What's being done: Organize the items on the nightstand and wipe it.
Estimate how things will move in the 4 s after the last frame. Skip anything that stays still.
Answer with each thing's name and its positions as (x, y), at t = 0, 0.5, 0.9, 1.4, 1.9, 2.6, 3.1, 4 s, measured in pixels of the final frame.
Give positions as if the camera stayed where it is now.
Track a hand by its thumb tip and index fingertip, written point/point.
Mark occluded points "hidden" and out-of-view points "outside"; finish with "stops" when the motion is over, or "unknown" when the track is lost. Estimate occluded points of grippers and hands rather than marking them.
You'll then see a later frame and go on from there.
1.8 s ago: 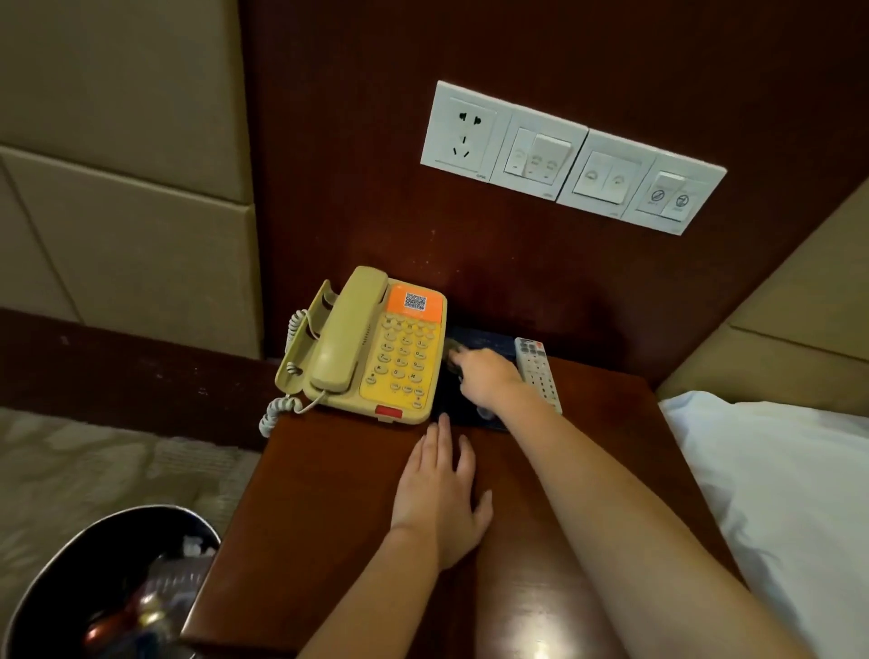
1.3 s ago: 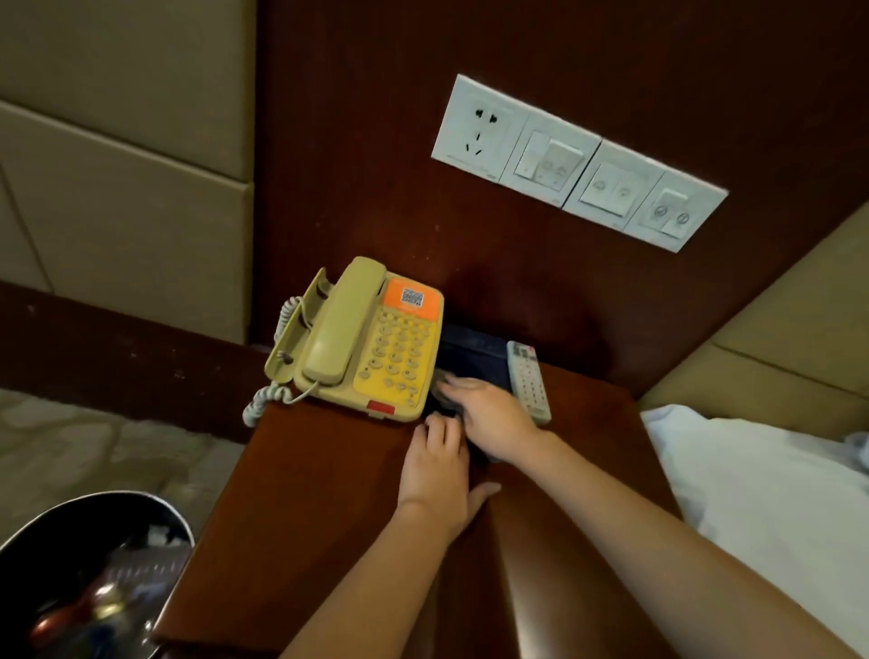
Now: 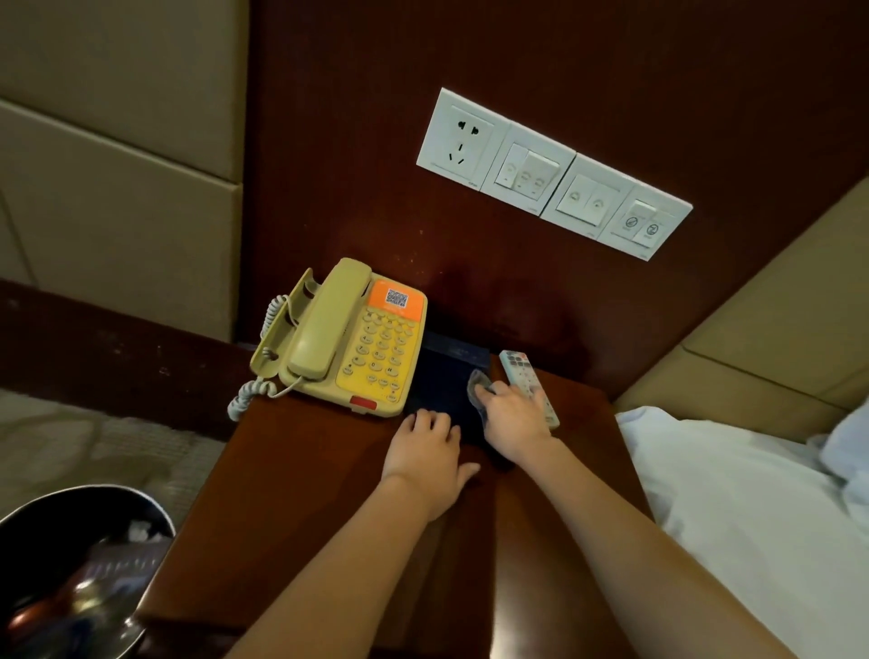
gray cleaning cloth: (479, 393) (491, 466) (511, 471) (509, 464) (492, 429) (436, 406) (430, 415) (430, 415)
dark blue notepad holder: (452, 393) (456, 442) (451, 436) (452, 440) (454, 441) (438, 446) stops
left hand: (475, 458)/(455, 413) (477, 541)/(455, 480) (472, 545)/(453, 479) (477, 553)/(458, 480) (479, 549)/(456, 477) (469, 550)/(449, 483) (472, 557)/(451, 481) (457, 570)/(448, 490)
right hand: (486, 416)/(476, 384) (510, 487)/(486, 445) (483, 492)/(452, 451) (504, 478)/(483, 435) (497, 443)/(490, 415) (437, 420)/(427, 396) (439, 429)/(424, 403) (450, 438)/(419, 399)

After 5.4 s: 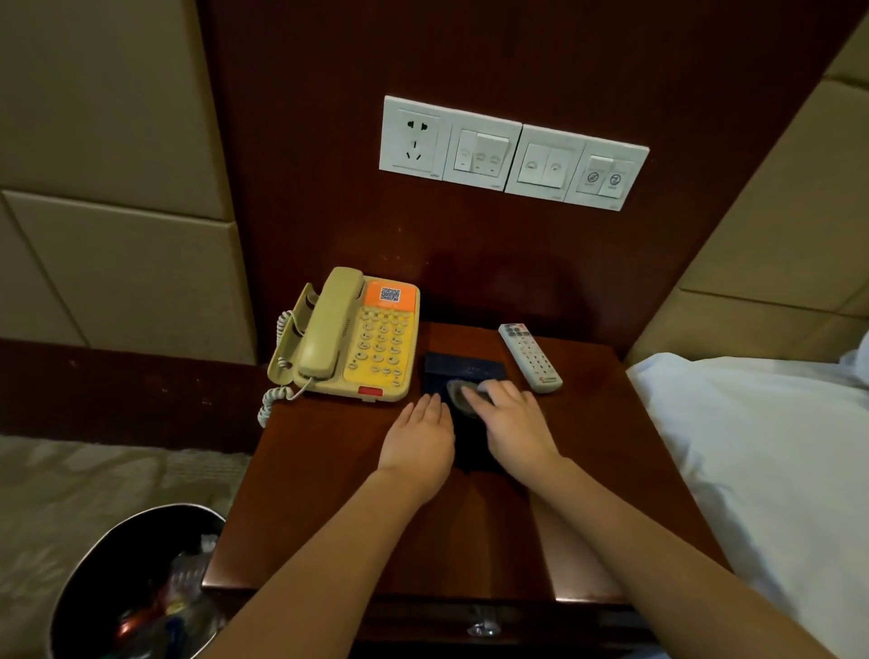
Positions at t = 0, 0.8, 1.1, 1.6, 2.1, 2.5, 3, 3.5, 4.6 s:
gray cleaning cloth: (463, 397) (458, 366) (508, 379) (477, 362) (461, 360) (481, 372) (526, 413) (539, 442) (561, 456)
dark blue notepad holder: (466, 413) (466, 415) (467, 410) (467, 415) (468, 416) (468, 416) (470, 433) (472, 417) (459, 358)
left hand: (449, 426)/(446, 385) (465, 423)/(455, 384) (464, 424)/(455, 385) (464, 423)/(455, 384) (466, 424)/(456, 386) (464, 426)/(458, 389) (484, 465)/(461, 403) (488, 447)/(453, 393) (458, 397)/(464, 359)
right hand: (489, 417)/(466, 378) (466, 382)/(444, 350) (506, 397)/(489, 365) (471, 373)/(453, 350) (434, 364)/(421, 347) (493, 374)/(478, 357) (514, 416)/(522, 382) (535, 453)/(518, 414) (531, 384)/(546, 359)

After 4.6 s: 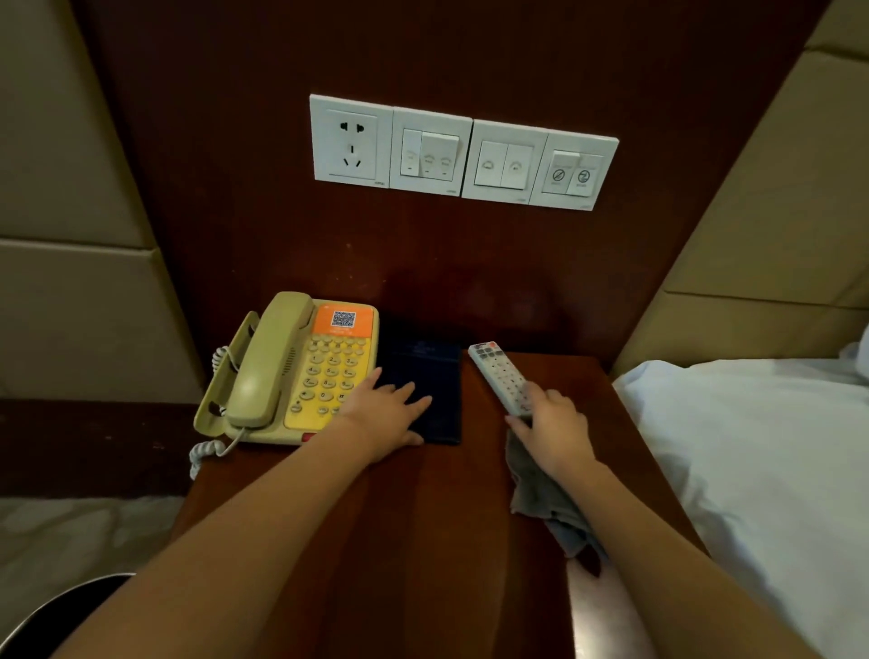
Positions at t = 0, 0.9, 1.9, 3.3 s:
gray cleaning cloth: (546, 492) (539, 491) outside (205, 508)
white remote control: (504, 379) (476, 380) stops
left hand: (423, 433)/(431, 387) (464, 446)/(454, 395) outside/(276, 598) (232, 489)/(195, 512)
right hand: (507, 411)/(523, 380) (539, 448)/(550, 435) (324, 621)/(316, 554) (346, 555)/(334, 520)

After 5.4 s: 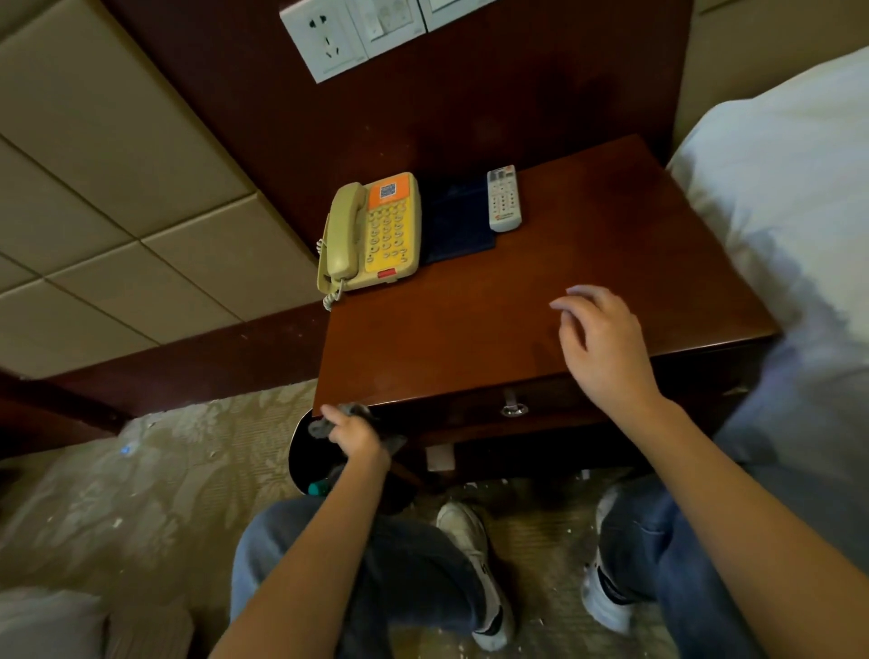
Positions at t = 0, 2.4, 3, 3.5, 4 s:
gray cleaning cloth: (350, 427) (479, 378) (630, 338) (733, 309) hidden
left hand: (339, 411)/(329, 411) (480, 389)/(441, 403) (650, 363)/(679, 308) (780, 366)/(784, 346) unknown
right hand: (567, 316)/(555, 304) (659, 306)/(643, 293) (825, 276)/(804, 260) outside (806, 294)/(785, 285)

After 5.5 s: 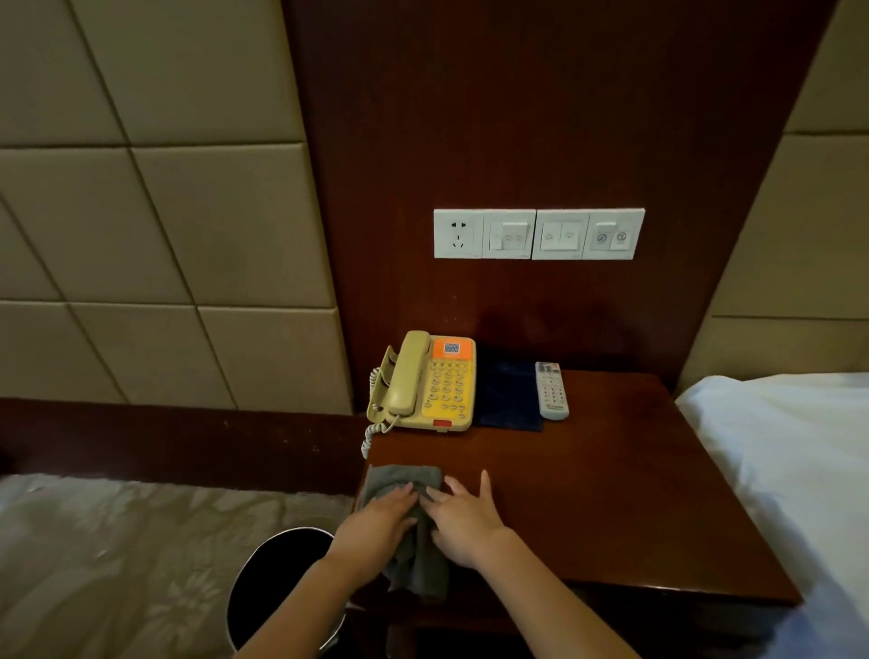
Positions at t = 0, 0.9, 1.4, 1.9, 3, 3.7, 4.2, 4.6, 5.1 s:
gray cleaning cloth: (409, 527) (556, 436) (500, 435) (533, 389) (499, 402) (496, 425) (513, 463) (468, 466) (477, 465)
left hand: (413, 510)/(418, 480) (561, 357)/(545, 315) (506, 304)/(526, 300) (492, 271)/(498, 295) (505, 279)/(481, 300) (469, 309)/(501, 360) (464, 416)/(478, 404) (452, 403)/(445, 404) (441, 401)/(458, 416)
right hand: (434, 520)/(420, 492) (557, 341)/(557, 341) (545, 327)/(543, 296) (589, 287)/(571, 283) (613, 288)/(605, 286) (513, 334)/(502, 333) (529, 404)/(549, 393) (537, 435)/(538, 430) (532, 396)/(514, 416)

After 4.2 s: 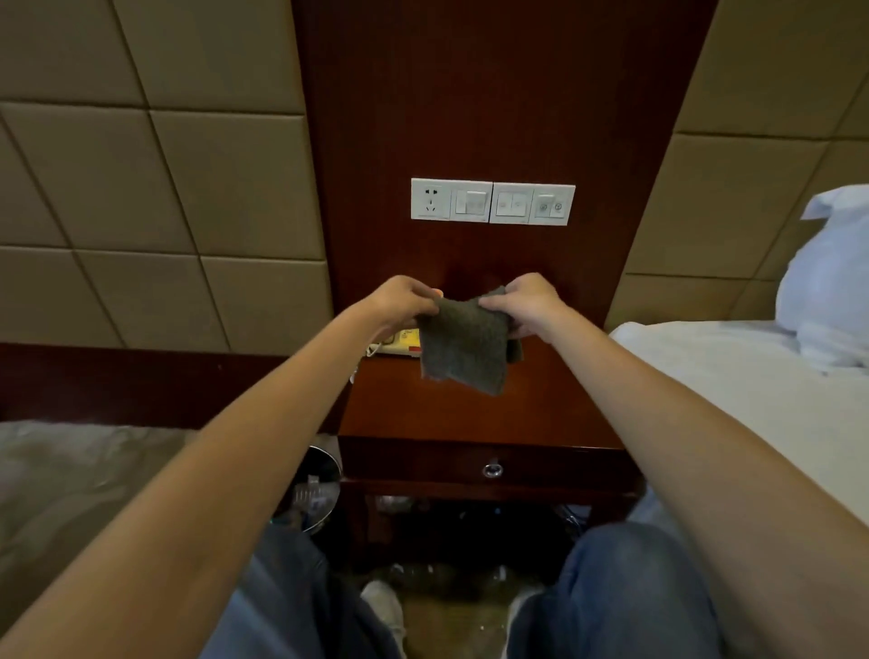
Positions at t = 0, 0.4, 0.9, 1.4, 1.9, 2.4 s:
gray cleaning cloth: (466, 342) (436, 345) (442, 344) (447, 346) (448, 357) (411, 378)
left hand: (434, 309)/(443, 305) (426, 301)/(421, 308) (419, 301)/(430, 314) (417, 310)/(429, 316) (427, 327)/(430, 325) (392, 349)/(399, 349)
right hand: (477, 302)/(491, 300) (481, 320)/(482, 321) (479, 297)/(467, 314) (465, 312)/(463, 316) (469, 335)/(463, 314) (426, 348)/(421, 352)

